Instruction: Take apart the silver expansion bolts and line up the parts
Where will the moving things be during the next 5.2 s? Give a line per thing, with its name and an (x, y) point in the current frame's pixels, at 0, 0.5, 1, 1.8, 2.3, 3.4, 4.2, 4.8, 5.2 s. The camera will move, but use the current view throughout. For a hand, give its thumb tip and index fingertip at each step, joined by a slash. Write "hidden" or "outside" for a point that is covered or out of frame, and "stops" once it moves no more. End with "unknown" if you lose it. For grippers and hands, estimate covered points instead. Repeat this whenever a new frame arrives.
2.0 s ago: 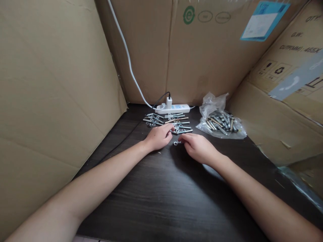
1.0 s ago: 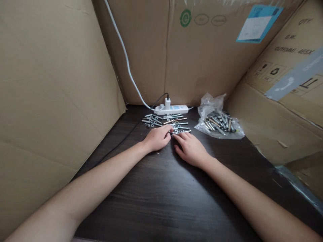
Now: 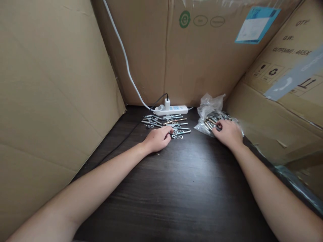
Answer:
silver expansion bolt: hidden (215, 122) (178, 144) (180, 145) stops
left hand: (169, 135)/(173, 135) (170, 136)/(174, 134) (176, 150)/(179, 146) (179, 150)/(179, 148) (179, 149)/(177, 150) (175, 149)/(176, 146) (176, 143)/(172, 147) (175, 148)/(178, 144) (176, 148)/(177, 147)
right hand: (215, 128)/(216, 127) (211, 124)/(212, 120) (179, 146)/(177, 148) (181, 146)/(181, 152) (180, 147)/(181, 152) (177, 149)/(175, 147) stops

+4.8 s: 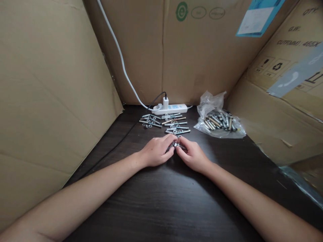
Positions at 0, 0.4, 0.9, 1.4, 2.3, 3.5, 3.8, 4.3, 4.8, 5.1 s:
left hand: (173, 149)/(177, 145) (174, 149)/(176, 148) (174, 149)/(174, 149) (175, 149)/(169, 153) (175, 147)/(174, 149) (174, 144)/(172, 148) (174, 148)/(177, 145) (173, 147)/(178, 145) (175, 145)/(174, 145) (174, 146)/(176, 141)

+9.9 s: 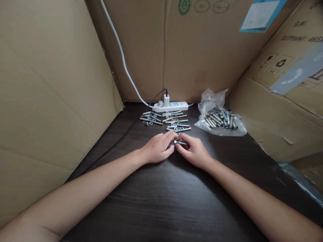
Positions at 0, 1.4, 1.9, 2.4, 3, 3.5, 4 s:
silver hex nut: (175, 142) (171, 136) (169, 141) stops
silver washers: hidden (178, 138) (177, 138) (173, 141) (171, 141) stops
left hand: (174, 147)/(176, 144) (174, 137)/(172, 141) (174, 136)/(173, 140) (174, 137)/(172, 142) (174, 137)/(174, 141) (176, 136)/(175, 140) (175, 139)/(177, 141)
right hand: (177, 146)/(176, 144) (179, 142)/(178, 140) (177, 142)/(174, 137) stops

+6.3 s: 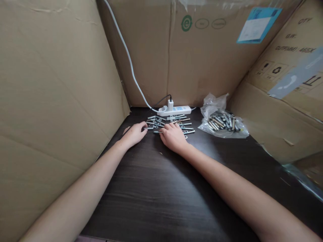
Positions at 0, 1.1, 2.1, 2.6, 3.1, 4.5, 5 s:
silver hex nut: (147, 128) hidden hidden hidden hidden (155, 125) (155, 125)
brass-tinted expansion bolt: hidden hidden hidden hidden (233, 129) (188, 143) (187, 145)
left hand: (148, 130)/(148, 129) (150, 135)/(156, 135) (152, 134)/(159, 132) (159, 137)/(164, 140) (167, 138)/(169, 142) (180, 143)/(180, 141) (182, 149)/(185, 144)
right hand: (161, 133)/(161, 133) (163, 128)/(162, 126) (238, 127)/(233, 126) (241, 129)/(239, 126) (229, 129)/(233, 130) (196, 141)/(198, 152) (190, 146)/(188, 147)

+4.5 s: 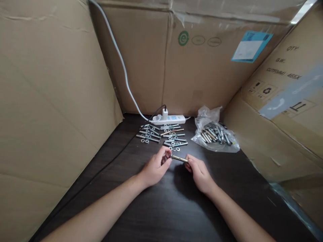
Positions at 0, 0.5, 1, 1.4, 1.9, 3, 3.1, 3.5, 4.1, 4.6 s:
brass-tinted expansion bolt: (179, 159) (178, 162) (182, 163) (182, 165) (181, 165) (182, 166) stops
left hand: (171, 159)/(171, 156) (173, 165)/(176, 161) (175, 167)/(178, 162) (175, 167)/(177, 162) (175, 166)/(177, 164) (175, 168)/(176, 166) (175, 167)/(176, 168) (174, 164)/(172, 171) (173, 163)/(171, 170) (176, 166)/(176, 167)
right hand: (188, 158)/(189, 169) (181, 163)/(180, 164) (179, 167)/(175, 162) (179, 168)/(175, 162) (178, 169)/(175, 163) (179, 171)/(175, 165) stops

